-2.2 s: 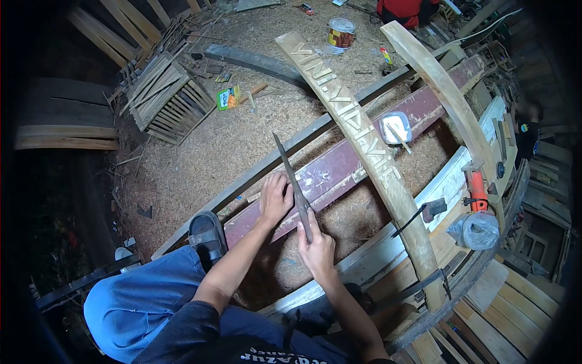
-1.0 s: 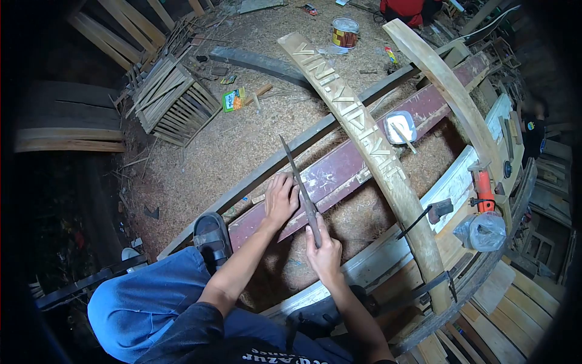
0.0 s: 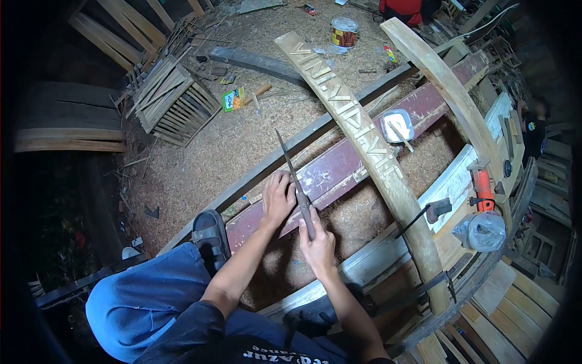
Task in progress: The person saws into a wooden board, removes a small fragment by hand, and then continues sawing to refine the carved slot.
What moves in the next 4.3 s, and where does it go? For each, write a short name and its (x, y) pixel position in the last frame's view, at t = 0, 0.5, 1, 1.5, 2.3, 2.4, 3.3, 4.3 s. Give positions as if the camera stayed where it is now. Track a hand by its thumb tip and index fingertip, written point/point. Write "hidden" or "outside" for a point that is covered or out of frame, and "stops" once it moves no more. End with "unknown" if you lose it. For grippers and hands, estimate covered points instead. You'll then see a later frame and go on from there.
hand saw with brown handle: (297, 184) (297, 184) (302, 193) stops
right hand: (302, 221)/(311, 205) (301, 222)/(312, 204) (308, 231)/(317, 214) (309, 233)/(319, 215) (310, 229)/(318, 210) (308, 228)/(318, 211) (307, 225)/(316, 208) (312, 230)/(321, 213)

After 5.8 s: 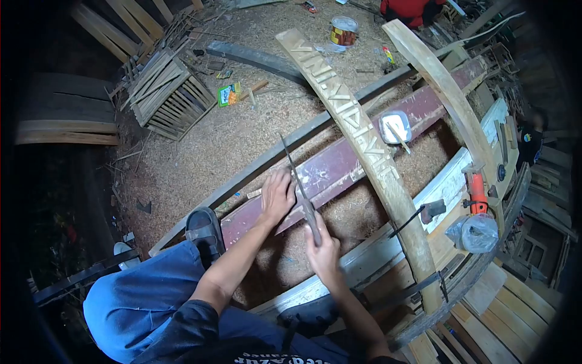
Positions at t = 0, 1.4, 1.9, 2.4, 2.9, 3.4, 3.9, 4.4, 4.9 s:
hand saw with brown handle: (301, 188) (302, 193) (302, 192) (310, 165) (306, 167) (305, 219) stops
thin pale wooden strip: (271, 187) (271, 187) (271, 187) (272, 181) (275, 155) (276, 156) (92, 317) (128, 262) (139, 270)
left hand: (294, 181)/(291, 176) (292, 181)/(288, 176) (294, 180)/(288, 174) (286, 171)/(285, 166) (296, 150)/(298, 139) (314, 161)/(329, 122) unknown
right hand: (308, 226)/(316, 208) (306, 230)/(316, 214) (310, 233)/(321, 215) (312, 203)/(319, 186) (309, 198)/(321, 182) (364, 161)/(366, 141) (522, 313)/(433, 267) (282, 337)/(337, 309) (292, 330)/(344, 320)

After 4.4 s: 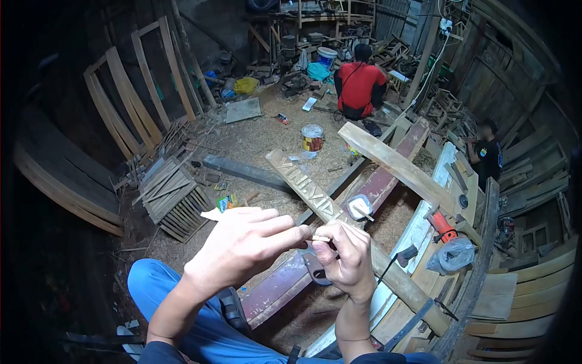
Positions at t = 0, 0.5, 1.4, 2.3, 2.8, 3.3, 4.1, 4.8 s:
thin pale wooden strip: (268, 227) (268, 233) (271, 236) (260, 234) (274, 228) (269, 234) (289, 233) (282, 227)
left hand: (296, 246)/(301, 231) (293, 249)/(302, 239) (304, 247)/(302, 233) (281, 238)/(288, 225) (294, 234)/(298, 219) (289, 247)/(302, 230) (299, 237)/(305, 227) (302, 229)/(304, 229)
right hand: (307, 239)/(318, 234) (309, 245)/(322, 241) (327, 235)/(313, 252) (290, 231)/(296, 239) (310, 226)/(303, 222) (305, 237)/(304, 225) (314, 238)/(319, 227) (308, 235)/(311, 223)

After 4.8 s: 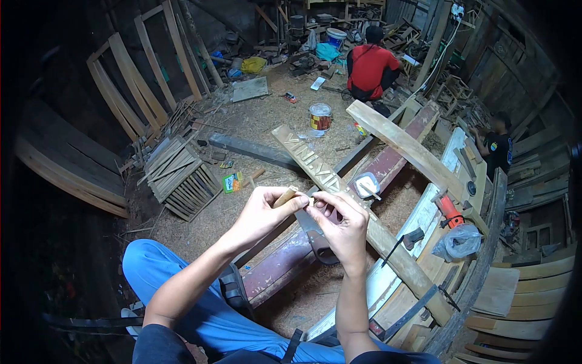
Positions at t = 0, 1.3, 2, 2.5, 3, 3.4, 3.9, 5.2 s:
left hand: (305, 199)/(308, 200) (306, 190)/(309, 194) (306, 210)/(313, 193) (308, 202)/(310, 195) (315, 193)/(318, 185) (312, 194)/(311, 186) (311, 192)/(314, 185) (306, 195)/(305, 184)

